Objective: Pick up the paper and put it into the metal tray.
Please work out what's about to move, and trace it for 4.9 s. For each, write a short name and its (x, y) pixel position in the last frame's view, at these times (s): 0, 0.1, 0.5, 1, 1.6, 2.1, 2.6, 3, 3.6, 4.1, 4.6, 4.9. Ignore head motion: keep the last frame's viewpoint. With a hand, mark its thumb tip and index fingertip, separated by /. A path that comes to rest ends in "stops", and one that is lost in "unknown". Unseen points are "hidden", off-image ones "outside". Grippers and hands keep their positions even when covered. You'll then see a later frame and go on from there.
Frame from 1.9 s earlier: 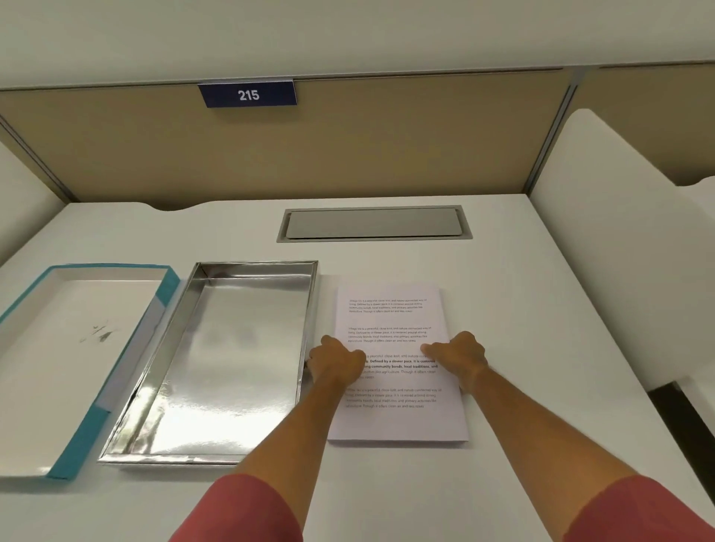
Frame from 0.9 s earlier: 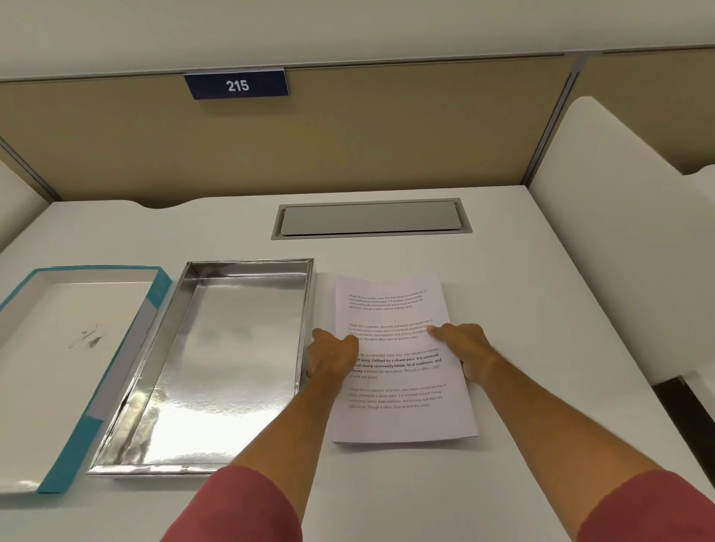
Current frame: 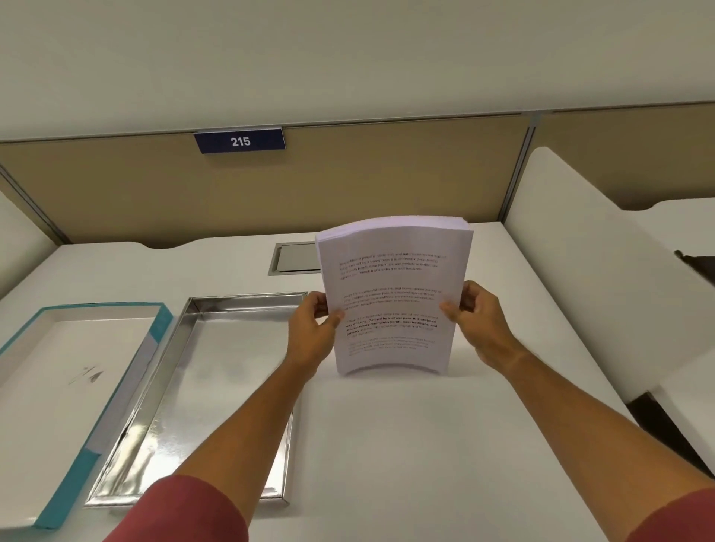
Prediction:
stack of printed white paper: (393, 300) (394, 307) (396, 305) (395, 307) (393, 305) (393, 305) (383, 294) (334, 298) (222, 359) (223, 378) (218, 389) (220, 392)
left hand: (341, 310)/(337, 304) (342, 313)/(339, 305) (343, 295)/(345, 279) (341, 298)/(337, 284) (339, 304)/(334, 291) (341, 310)/(336, 297) (326, 293)/(325, 286) (271, 288)/(269, 287) (174, 341)/(164, 344) (189, 359)/(176, 362) (179, 369)/(175, 363) (180, 369)/(182, 365)
right hand: (442, 306)/(444, 299) (442, 310)/(445, 301) (435, 297)/(439, 277) (447, 302)/(448, 290) (446, 306)/(446, 292) (445, 318)/(446, 305) (441, 292)/(438, 282) (393, 281)/(390, 277) (272, 338)/(284, 336) (262, 362)/(272, 359) (271, 370)/(269, 367) (273, 374)/(272, 369)

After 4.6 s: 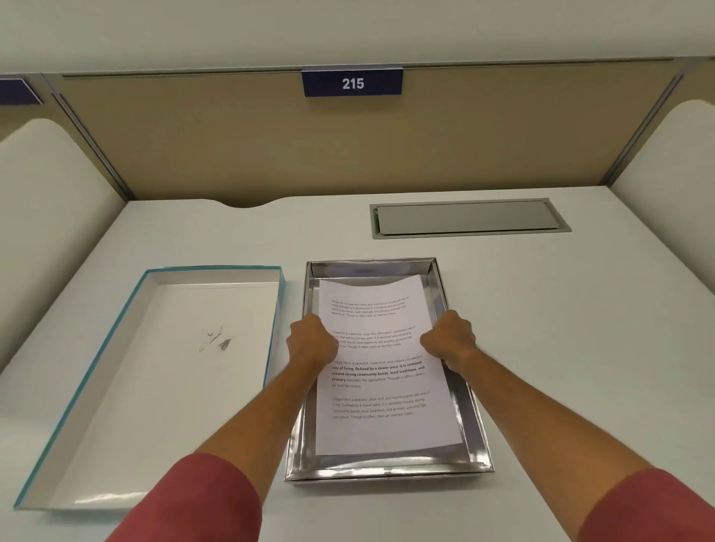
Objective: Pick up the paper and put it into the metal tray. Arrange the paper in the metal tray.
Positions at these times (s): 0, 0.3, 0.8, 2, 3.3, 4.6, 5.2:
left hand: (332, 339)/(321, 331) (335, 338)/(327, 334) (320, 280)/(336, 317) (343, 285)/(334, 317) (341, 312)/(330, 288) (355, 457)/(334, 375) (352, 453)/(331, 374)
right hand: (431, 340)/(434, 337) (432, 344)/(435, 339) (431, 300)/(429, 325) (420, 310)/(423, 326) (404, 300)/(413, 284) (421, 459)/(423, 366) (422, 458)/(425, 367)

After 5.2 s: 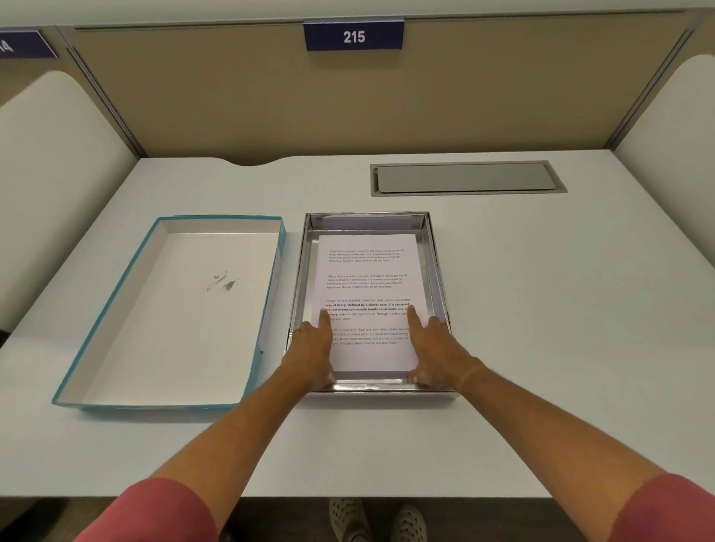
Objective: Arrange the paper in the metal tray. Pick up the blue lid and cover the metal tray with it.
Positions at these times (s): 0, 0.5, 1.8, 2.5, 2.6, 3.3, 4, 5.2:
blue and white box lid: (191, 301) (191, 301) (191, 301) (191, 301) (191, 301) (178, 290) (186, 178) (340, 228)
left hand: (340, 377)/(324, 310) (335, 282)/(335, 301) (350, 293)/(316, 263) (279, 299)/(245, 261) (274, 300)/(247, 266) (231, 266)/(225, 272) (59, 96)/(70, 100) (245, 203)/(249, 217)
right hand: (402, 380)/(410, 304) (417, 274)/(406, 293) (378, 284)/(405, 257) (294, 301)/(328, 250) (286, 299)/(322, 250) (288, 277)/(319, 239) (286, 223)/(281, 231) (420, 220)/(415, 224)

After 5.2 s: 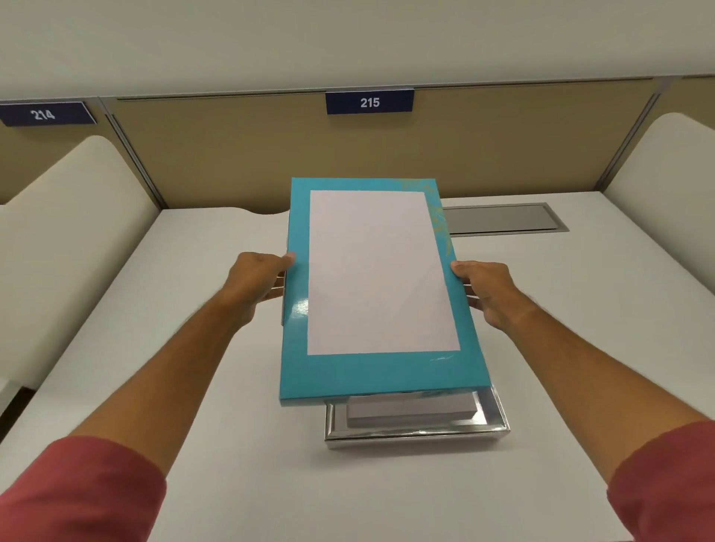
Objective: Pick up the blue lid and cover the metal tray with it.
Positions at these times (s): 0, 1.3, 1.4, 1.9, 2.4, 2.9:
blue and white box lid: (375, 274) (405, 319) (405, 321) (403, 328) (402, 332) (401, 336)
left hand: (292, 254)/(294, 267) (334, 311)/(326, 312) (335, 311)/(327, 312) (332, 317)/(324, 319) (335, 324)/(324, 323) (337, 327)/(326, 328)
right hand: (452, 264)/(446, 268) (472, 301)/(477, 306) (472, 305)/(478, 311) (468, 309)/(476, 315) (467, 316)/(475, 317) (463, 323)/(472, 324)

